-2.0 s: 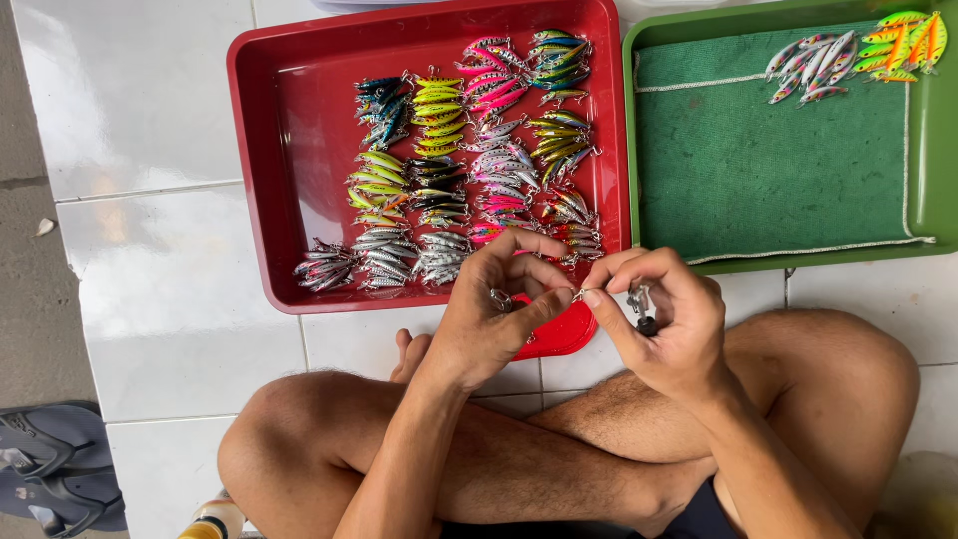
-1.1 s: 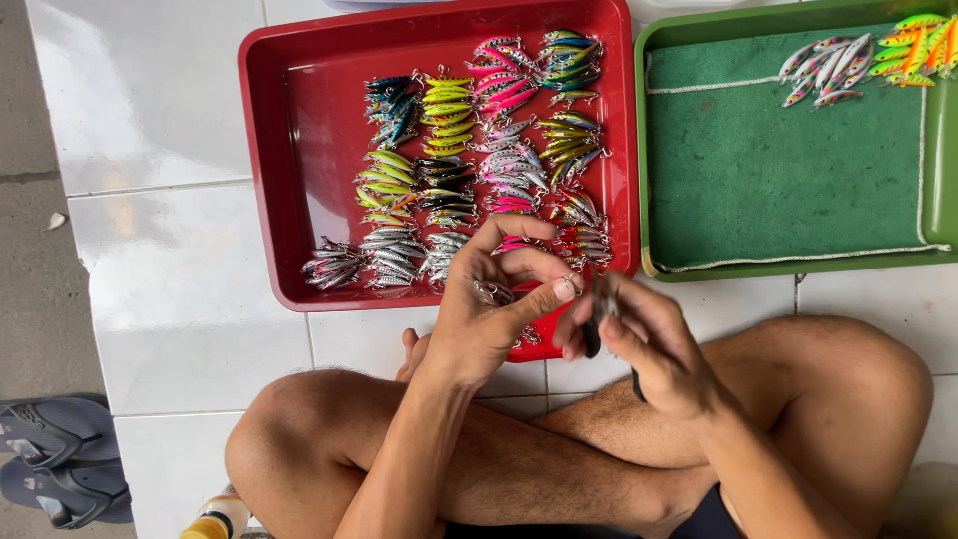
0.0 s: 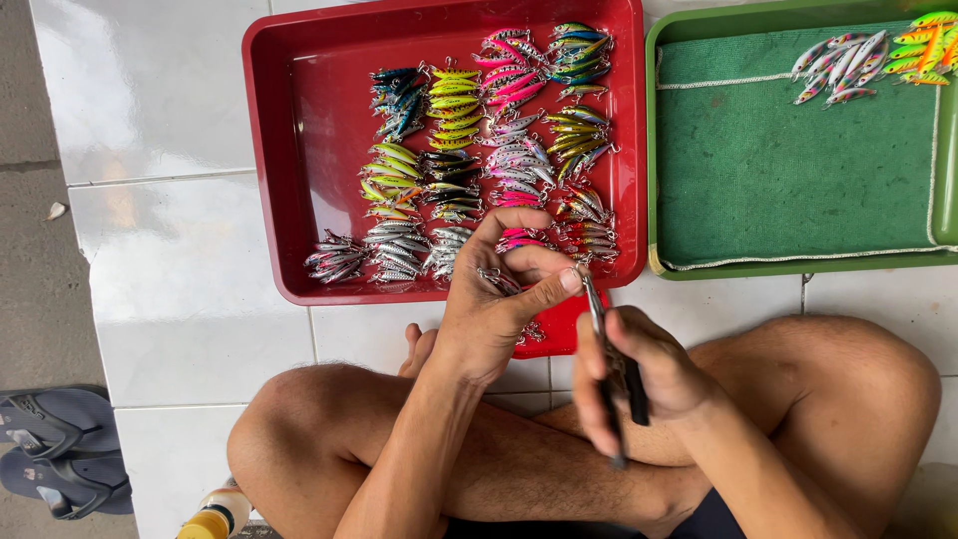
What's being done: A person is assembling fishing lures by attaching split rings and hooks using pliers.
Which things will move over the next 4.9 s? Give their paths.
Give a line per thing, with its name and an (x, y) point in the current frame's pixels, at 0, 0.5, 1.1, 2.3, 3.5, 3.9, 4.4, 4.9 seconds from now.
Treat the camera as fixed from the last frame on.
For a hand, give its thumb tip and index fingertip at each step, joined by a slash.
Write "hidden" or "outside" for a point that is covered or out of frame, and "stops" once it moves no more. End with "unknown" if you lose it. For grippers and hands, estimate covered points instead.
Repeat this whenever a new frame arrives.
black-handled split ring pliers: (609, 352) (602, 345) (585, 328) (643, 279) (593, 306) (595, 317) stops
silver and pink minnow lure: (501, 280) (502, 280) (506, 280) (532, 256) (561, 243) (567, 248) (567, 252) (560, 252)
left hand: (578, 287)/(548, 232) (580, 287)/(537, 241) (576, 280)/(540, 246) (537, 276)/(547, 248) (565, 274)/(572, 248) (557, 279)/(569, 249) (558, 285)/(571, 257) (553, 285)/(563, 256)
right hand: (612, 327)/(599, 377) (608, 324)/(590, 374) (603, 315)/(556, 362) (655, 251)/(620, 290) (598, 284)/(580, 340) (594, 295)/(573, 353) (597, 298)/(583, 365) (597, 297)/(581, 352)

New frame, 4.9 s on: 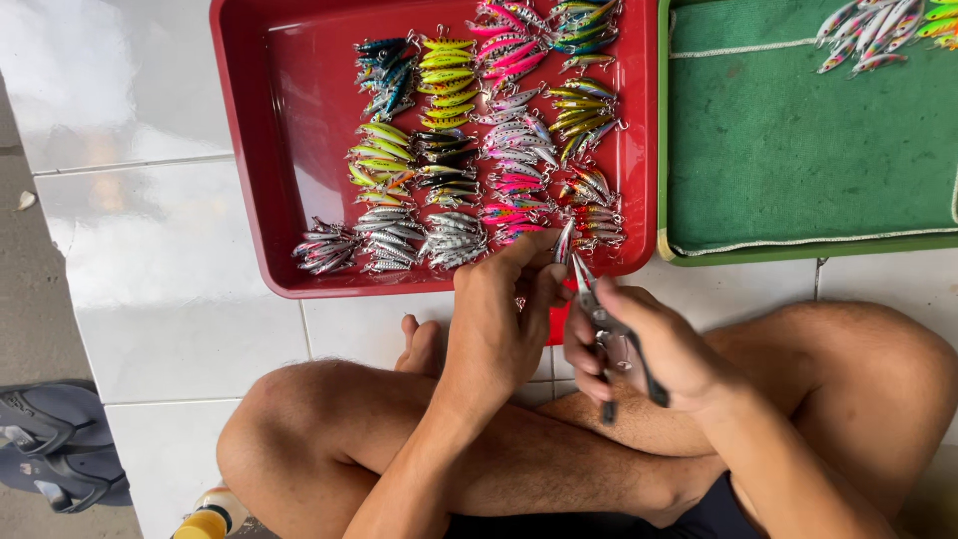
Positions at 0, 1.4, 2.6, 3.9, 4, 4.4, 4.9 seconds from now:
black-handled split ring pliers: (602, 317) (566, 298) (591, 291) (922, 26) (899, 17) (790, 90) (868, 84)
silver and pink minnow lure: (563, 243) (549, 234) (302, 215) hidden hidden hidden hidden
bunch of silver and pink lures: (870, 31) (870, 31) (870, 31) (867, 27) (862, 22) (773, 81) (703, 186)
left hand: (556, 277)/(567, 247) (549, 274)/(558, 254) (274, 220)/(289, 212) (313, 213)/(334, 202) (323, 204)/(345, 196) (330, 207)/(357, 201) (326, 211)/(355, 200)
right hand: (603, 290)/(585, 348) (575, 286)/(560, 332) (587, 260)/(558, 278) (895, 33)/(919, 9) (859, 20)/(905, 9) (751, 123)/(780, 74) (844, 112)/(863, 80)

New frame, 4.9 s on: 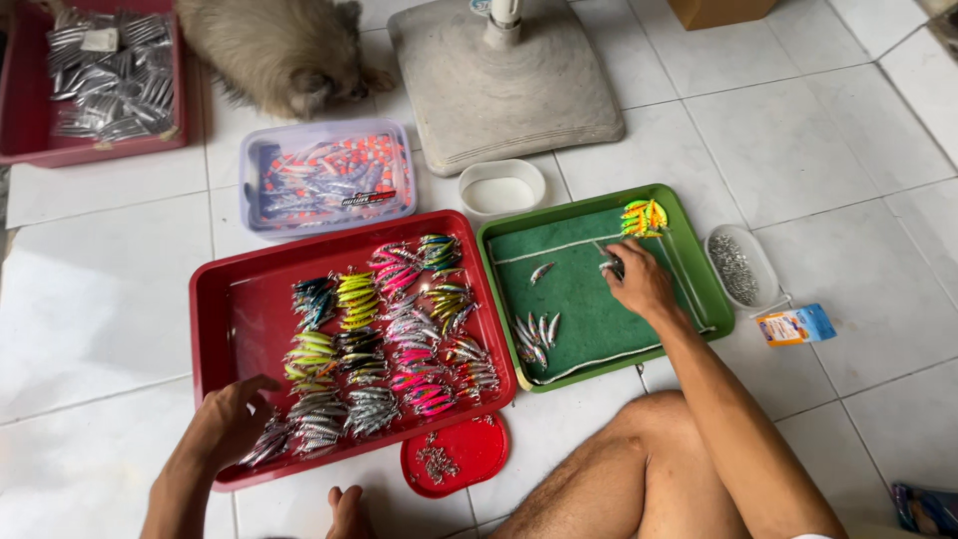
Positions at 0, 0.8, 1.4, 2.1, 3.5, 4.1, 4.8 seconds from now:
black-handled split ring pliers: (612, 264) (522, 434) (510, 442) (523, 453) (503, 412) (509, 398) (504, 399)
left hand: (259, 410)/(284, 397) (427, 399)/(412, 411) (404, 404)/(426, 389) (457, 449)/(462, 459) (479, 418)/(485, 423) (471, 408)/(476, 415) (481, 415)/(482, 417)
right hand: (608, 280)/(609, 262) (516, 481)/(508, 422) (511, 471)/(504, 432) (535, 485)/(506, 452) (485, 439)/(484, 398) (492, 421)/(497, 392) (490, 422)/(485, 398)

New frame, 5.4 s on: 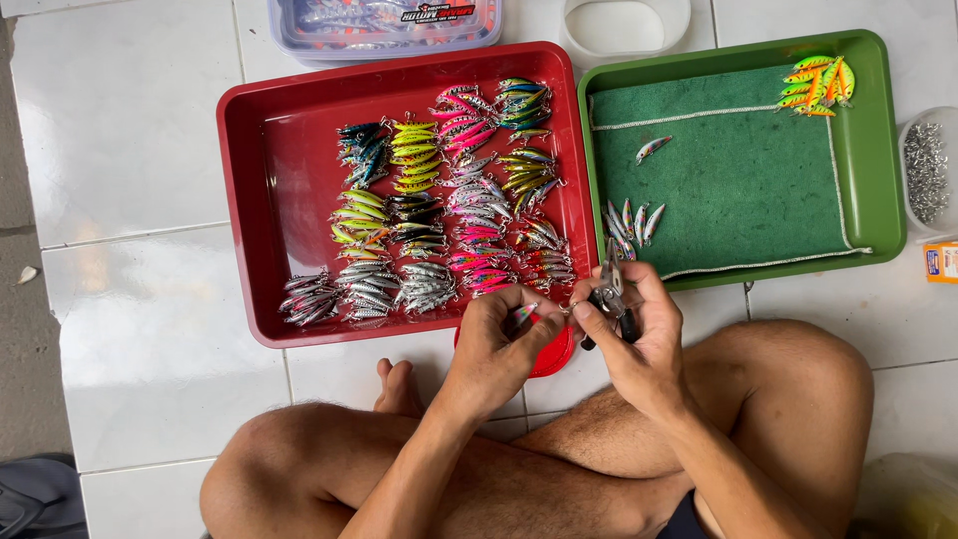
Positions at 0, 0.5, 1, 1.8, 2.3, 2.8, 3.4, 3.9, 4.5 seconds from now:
black-handled split ring pliers: (611, 299) (620, 324) (573, 347) (576, 363) (571, 357) (565, 348) (568, 349) (572, 320) (568, 320)
silver and pink minnow lure: (521, 316) (526, 317) (495, 303) (506, 306) (504, 305) (507, 304) (510, 304) (527, 293) hidden
left hand: (561, 324)/(564, 324) (576, 333)/(572, 326) (546, 313)/(550, 310) (555, 320)/(555, 316) (552, 315)/(553, 311) (551, 314)/(560, 311) (553, 315)/(564, 312) (532, 308)/(526, 313) (532, 306)/(539, 302)
right hand: (584, 314)/(600, 281) (582, 324)/(598, 309) (589, 351)/(550, 347) (589, 353)/(550, 374) (585, 349)/(541, 366) (584, 351)/(540, 358) (587, 350)/(544, 360) (584, 332)/(550, 326) (583, 329)/(544, 332)

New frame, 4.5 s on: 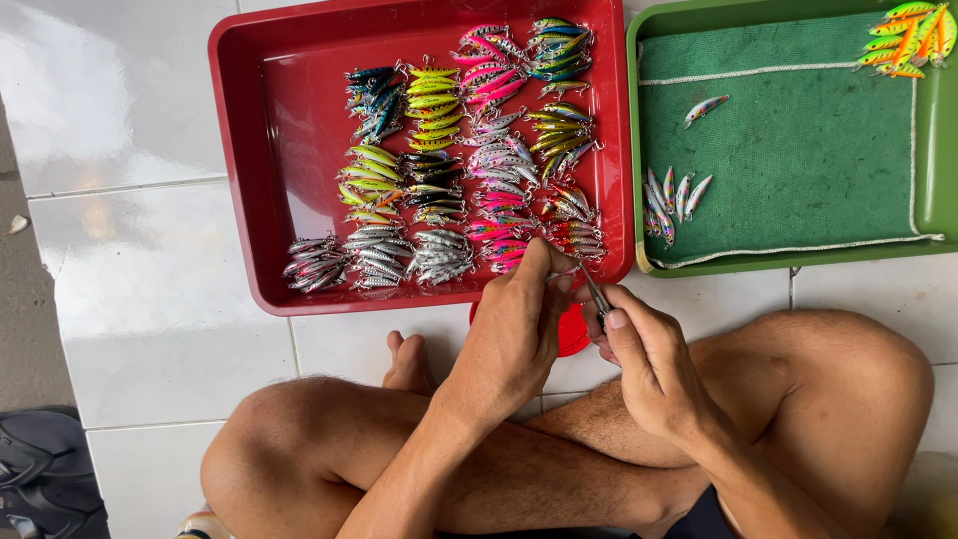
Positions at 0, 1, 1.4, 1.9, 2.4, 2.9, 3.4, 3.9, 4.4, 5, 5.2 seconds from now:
black-handled split ring pliers: (602, 304) (609, 323) (605, 307) (595, 311) (600, 350) (584, 316) (591, 342) (594, 341) (582, 316) (570, 321) (568, 323)
left hand: (564, 288)/(571, 283) (558, 292)/(568, 288) (557, 310)/(565, 302) (546, 302)/(559, 291) (539, 322)/(545, 319) (540, 310)/(543, 311) (539, 304)/(543, 306) (539, 312)/(551, 312) (534, 303)/(545, 283) (508, 284)/(499, 264) (504, 284)/(499, 251)
right hand: (619, 315)/(572, 315) (625, 322)/(577, 331) (617, 335)/(599, 299) (610, 333)/(591, 295) (607, 336)/(589, 385) (598, 342)/(587, 313) (598, 331)/(579, 368) (604, 340)/(568, 359) (593, 331)/(583, 361) (569, 332)/(572, 312) (566, 335)/(568, 317)

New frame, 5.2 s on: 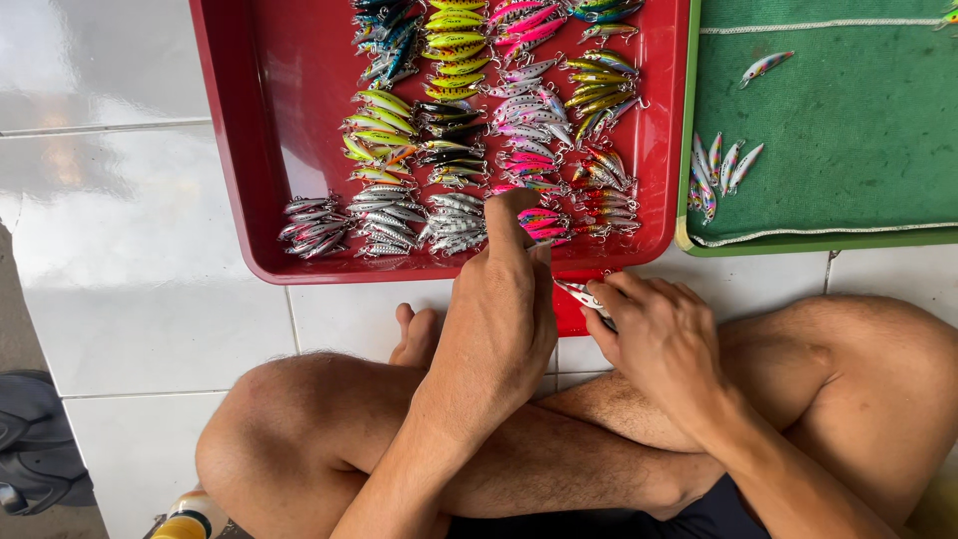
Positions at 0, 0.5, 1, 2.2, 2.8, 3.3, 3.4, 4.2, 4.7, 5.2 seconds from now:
black-handled split ring pliers: (594, 302) (649, 340) (674, 300) (674, 331) (657, 345) (654, 351) (647, 348) (650, 341) (676, 294) (641, 303)
silver and pink minnow lure: hidden (566, 281) (573, 283) (581, 269) (578, 272) (586, 277) (589, 277) (594, 280) (597, 262) (599, 248)
left hand: (542, 262)/(537, 224) (589, 315)/(591, 245) (612, 305)/(582, 217) (630, 296)/(595, 234) (631, 305)/(585, 230) (641, 303)/(587, 249) (638, 300)/(590, 247) (641, 301)/(596, 247) (511, 338)/(549, 285) (613, 279)/(622, 263)
right hand: (591, 315)/(594, 295) (661, 361)/(638, 339) (634, 334)/(641, 313) (684, 364)/(633, 356) (674, 352)/(627, 405) (677, 357)/(604, 390) (672, 352)/(597, 387) (670, 350)/(604, 384) (692, 283)/(645, 307) (644, 298)/(601, 341)

